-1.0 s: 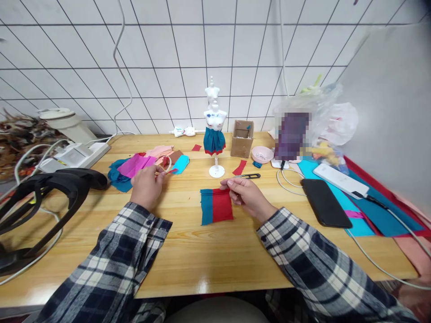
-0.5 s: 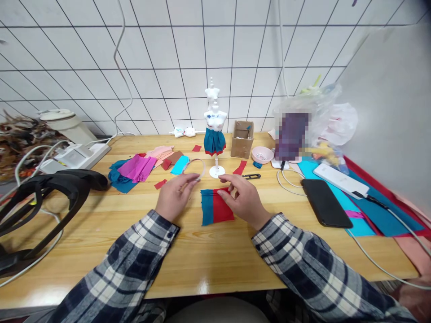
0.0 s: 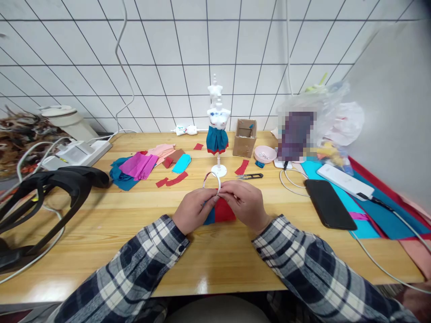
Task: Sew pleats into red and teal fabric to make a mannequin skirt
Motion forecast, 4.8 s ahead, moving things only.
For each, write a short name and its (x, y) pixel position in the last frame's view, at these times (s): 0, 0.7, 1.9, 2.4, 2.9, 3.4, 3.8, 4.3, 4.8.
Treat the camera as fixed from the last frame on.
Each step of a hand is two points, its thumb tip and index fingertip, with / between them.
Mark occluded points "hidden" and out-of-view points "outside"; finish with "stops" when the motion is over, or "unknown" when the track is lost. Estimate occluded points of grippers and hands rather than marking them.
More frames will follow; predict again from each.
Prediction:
thin white tape roll: (212, 183) (179, 170) (171, 180) stops
left hand: (217, 198)/(224, 196) (190, 180)/(192, 180) (215, 192)/(215, 198) (215, 194)/(213, 199) (214, 189)/(218, 193) (217, 196)/(221, 197) (217, 196)/(220, 198) (216, 195)/(216, 199) (213, 196)/(215, 198)

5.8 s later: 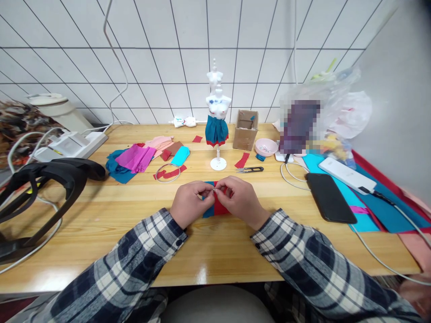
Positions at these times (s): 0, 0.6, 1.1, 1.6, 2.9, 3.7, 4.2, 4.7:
left hand: (212, 193)/(214, 195) (213, 189)/(214, 192) (213, 191)/(214, 192) (214, 197)/(214, 200) (215, 191)/(216, 194) (209, 184)/(212, 185) (207, 181)/(211, 179) (206, 180)/(211, 178)
right hand: (218, 191)/(216, 192) (218, 190)/(213, 189) (218, 189)/(216, 185) (220, 194)/(219, 195) (215, 189)/(216, 191) (222, 180)/(226, 182) (243, 130)/(240, 128) (255, 121)/(250, 117)

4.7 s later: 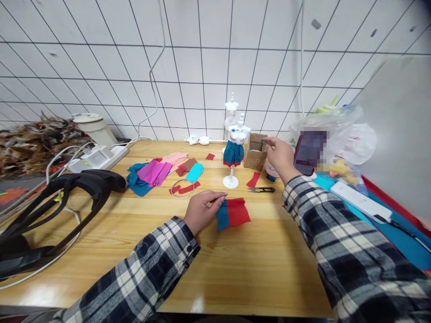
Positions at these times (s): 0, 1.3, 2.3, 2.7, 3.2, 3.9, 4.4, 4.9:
left hand: (223, 198)/(227, 196) (231, 205)/(234, 204) (235, 198)/(232, 187) (237, 189)/(234, 191) (235, 194)/(235, 193) (238, 195)/(236, 194) stops
right hand: (268, 144)/(262, 140) (237, 203)/(234, 201) (249, 194)/(245, 194) (247, 195)/(245, 195) (245, 197)/(241, 197) (244, 198)/(241, 198) (248, 200)/(241, 199) (248, 200)/(241, 200)

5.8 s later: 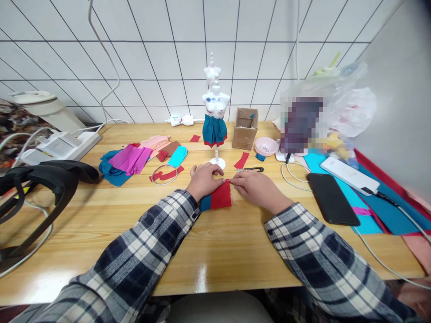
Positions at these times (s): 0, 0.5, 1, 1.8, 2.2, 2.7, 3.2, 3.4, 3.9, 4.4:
red and teal fabric piece: (216, 196) (216, 195) (217, 193) (217, 192) (219, 195) (222, 189) (221, 189) (221, 191) (222, 195) (220, 186)
left hand: (225, 180)/(223, 176) (226, 178)/(223, 176) (225, 180)/(222, 176) (225, 180)/(223, 180) (220, 182)/(219, 181) (220, 183)/(219, 182) (218, 183)/(218, 182) stops

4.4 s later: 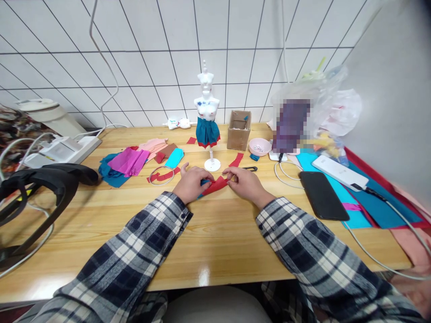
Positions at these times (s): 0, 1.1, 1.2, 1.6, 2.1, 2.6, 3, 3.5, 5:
red and teal fabric piece: (214, 186) (215, 196) (215, 196) (212, 190) (207, 179) (213, 183) stops
left hand: (209, 182)/(213, 182) (206, 189)/(212, 191) (207, 187)/(213, 188) (211, 184)/(210, 185) (191, 171)/(197, 164) (215, 195)/(213, 191) (211, 191)/(210, 193) (210, 193)/(209, 193) (207, 189)/(211, 191)
right hand: (229, 181)/(223, 175) (224, 182)/(224, 182) (224, 184)/(224, 185) (222, 182)/(220, 177) (222, 179)/(219, 178) (222, 191)/(221, 191) (220, 191)/(218, 189) (223, 193)/(222, 190) (225, 187)/(223, 188)

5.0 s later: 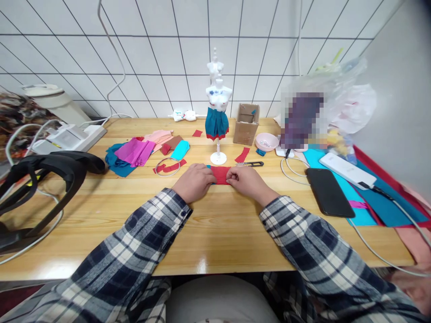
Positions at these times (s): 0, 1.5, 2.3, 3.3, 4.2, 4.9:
red and teal fabric piece: (219, 175) (217, 179) (220, 192) (221, 189) stops
left hand: (212, 182)/(216, 183) (220, 187)/(220, 174) (217, 183)/(217, 180) (214, 183)/(216, 181) (215, 188)/(217, 191) (223, 181)/(219, 180)
right hand: (230, 180)/(228, 182) (228, 179)/(226, 179) (226, 181)/(226, 183) (232, 181)/(229, 180) (241, 183)/(231, 186) (231, 180)/(230, 181)

